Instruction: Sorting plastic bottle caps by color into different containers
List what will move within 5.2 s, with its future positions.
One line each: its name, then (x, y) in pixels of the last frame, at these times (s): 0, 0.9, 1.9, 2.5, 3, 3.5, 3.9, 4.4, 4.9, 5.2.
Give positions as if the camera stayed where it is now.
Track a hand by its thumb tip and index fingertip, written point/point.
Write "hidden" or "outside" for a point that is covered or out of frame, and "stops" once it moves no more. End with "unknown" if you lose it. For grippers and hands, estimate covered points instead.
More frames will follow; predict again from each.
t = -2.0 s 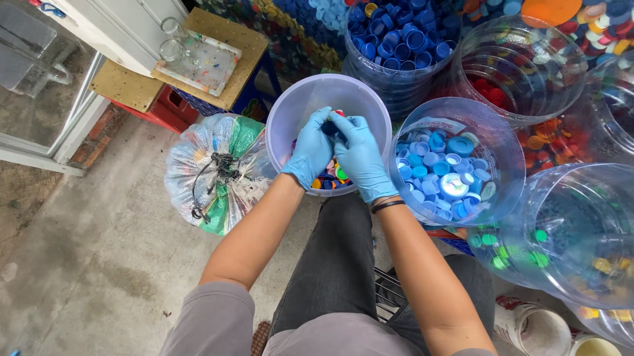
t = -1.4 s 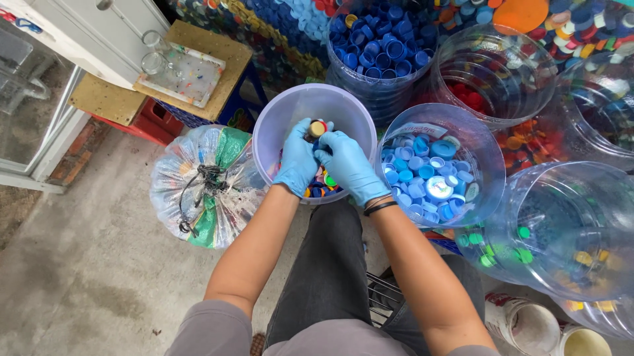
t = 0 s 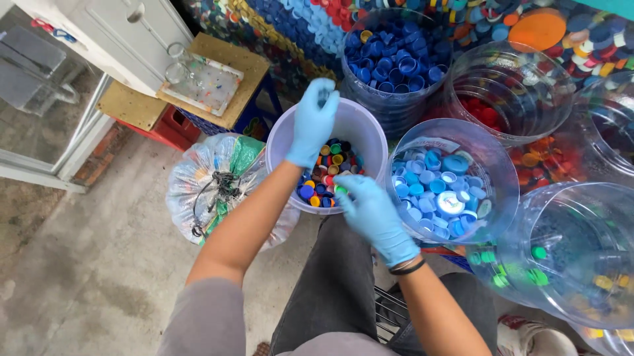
gold bottle cap: hidden (286, 160) hidden outside hidden hidden hidden hidden hidden hidden
left hand: (339, 92)/(333, 83) (357, 31)/(359, 28) (447, 206)/(448, 208) (349, 166)/(356, 161) (325, 166)/(321, 167) (320, 154)/(322, 168) (338, 195)/(339, 176) (352, 198)/(357, 201) (345, 155)/(346, 155) (332, 142)/(337, 150)
right hand: (337, 193)/(333, 179) (323, 211)/(322, 205) (449, 223)/(471, 205) outside outside (483, 310)/(479, 286) (448, 296)/(440, 275) (423, 284)/(414, 266) (382, 236)/(381, 216) (339, 184)/(342, 157)

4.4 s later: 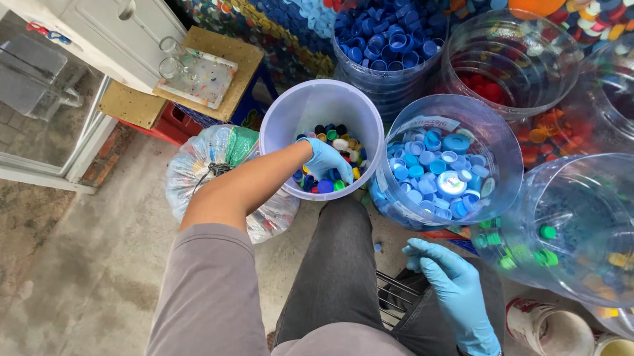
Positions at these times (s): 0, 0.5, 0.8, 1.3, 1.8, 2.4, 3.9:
dark blue bottle cap: hidden hidden (326, 147) (326, 146) (366, 65) hidden hidden
left hand: (350, 179)/(356, 183) (340, 134)/(341, 135) (325, 122)/(331, 130) (319, 105)/(343, 127) (308, 117)/(326, 124) (314, 116)/(341, 126) (319, 135)/(317, 130)
right hand: (423, 260)/(413, 242) (378, 211)/(376, 191) (332, 162)/(334, 134) (317, 152)/(316, 132) (365, 71)/(361, 51) (341, 154)/(335, 151) (439, 198)/(437, 182)

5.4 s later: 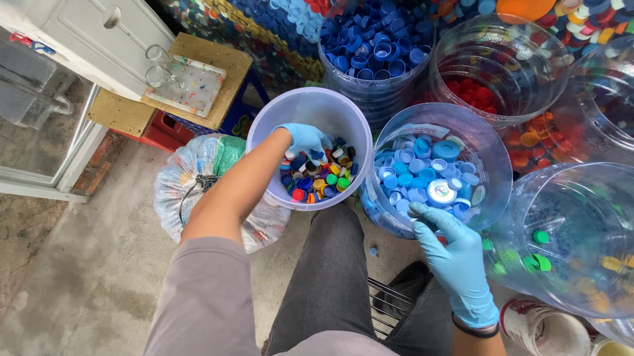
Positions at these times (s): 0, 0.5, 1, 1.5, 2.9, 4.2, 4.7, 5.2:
blue bottle cap: hidden (344, 155) (380, 48) (369, 34) hidden hidden hidden hidden
left hand: (323, 157)/(332, 148) (349, 144)/(355, 120) (301, 136)/(301, 136) (300, 160)/(307, 149) (353, 20)/(341, 1) (308, 150)/(308, 145) (313, 175)/(313, 167) (327, 141)/(331, 142)
right hand: (417, 224)/(414, 206) (332, 161)/(342, 144) (368, 49)/(379, 48) (373, 45)/(371, 34) (423, 138)/(420, 126) (413, 190)/(411, 174) (411, 195)/(408, 179) (366, 189)/(373, 167)

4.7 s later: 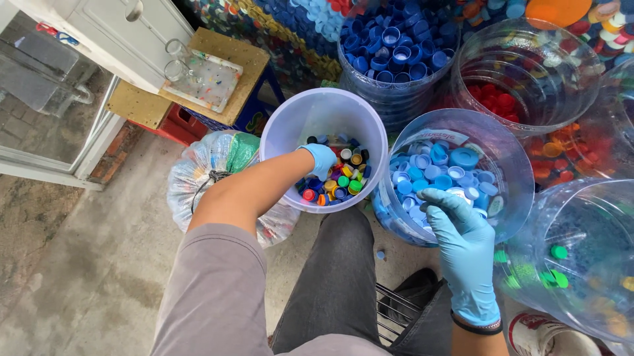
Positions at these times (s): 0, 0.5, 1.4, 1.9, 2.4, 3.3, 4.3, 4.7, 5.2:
gold bottle cap: hidden hidden hidden (340, 149) (345, 172) (404, 211) hidden hidden hidden
left hand: (326, 176)/(327, 168) (343, 143)/(347, 145) (333, 133)/(341, 133) (343, 146)/(345, 135) (347, 158)/(354, 150) (378, 167)/(411, 171) (340, 172)/(347, 168) (322, 169)/(329, 160) (323, 169)/(315, 149)
right hand: (429, 205)/(427, 188) (384, 196)/(392, 174) (337, 160)/(330, 136) (342, 159)/(340, 133) (438, 175)/(431, 147) (400, 229)/(406, 191) outside outside (475, 284)/(477, 266)

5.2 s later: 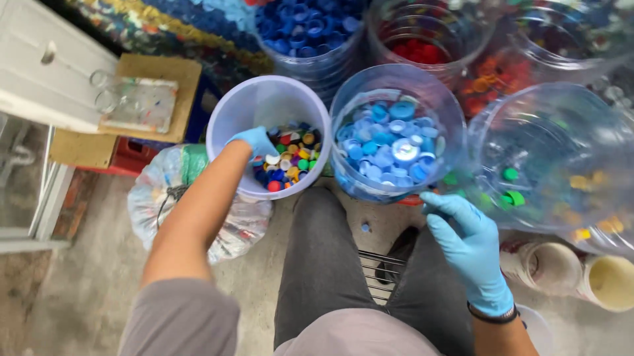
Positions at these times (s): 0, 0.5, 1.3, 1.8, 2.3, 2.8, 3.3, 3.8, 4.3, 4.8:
left hand: (281, 158)/(270, 142) (300, 165)/(291, 142) (272, 165)/(270, 164) (263, 165)/(266, 164) (337, 147)/(339, 139) (291, 16)/(285, 12) (268, 76)/(261, 88) (281, 154)/(280, 148) (279, 162)/(279, 150) (282, 166)/(280, 160)
right hand: (429, 215)/(426, 198) (421, 220)/(416, 203) (424, 225)/(418, 208) (424, 223)/(418, 206) (361, 176)/(362, 162) (390, 175)/(382, 167) (419, 190)/(412, 177) (418, 197)/(412, 182) (402, 191)/(396, 177) (370, 191)/(364, 175)

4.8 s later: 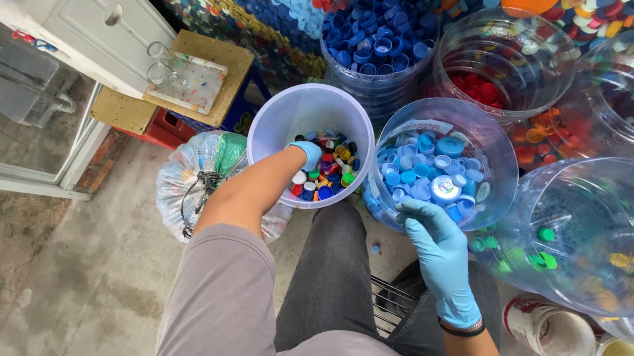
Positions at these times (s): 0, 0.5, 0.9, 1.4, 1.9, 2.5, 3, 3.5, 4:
pale blue bottle cap: hidden (305, 147) (350, 101) (419, 31) (421, 39) (423, 48) stops
red bottle cap: hidden hidden hidden hidden hidden hidden (351, 146) (480, 84) hidden
left hand: (312, 170)/(311, 163) (308, 150)/(310, 143) (324, 132)/(324, 115) (317, 149)/(316, 149) (318, 165)/(321, 160) (327, 168)/(327, 163) (348, 144)/(353, 131) (346, 123)/(347, 118) (319, 144)/(325, 140)
right hand: (409, 222)/(406, 204) (351, 186)/(355, 165) (318, 140)/(322, 130) (418, 36)/(416, 29) (418, 26)/(414, 15) (421, 107)/(418, 90) (375, 160)/(379, 130) (470, 90)/(480, 71) (469, 108)/(475, 87)

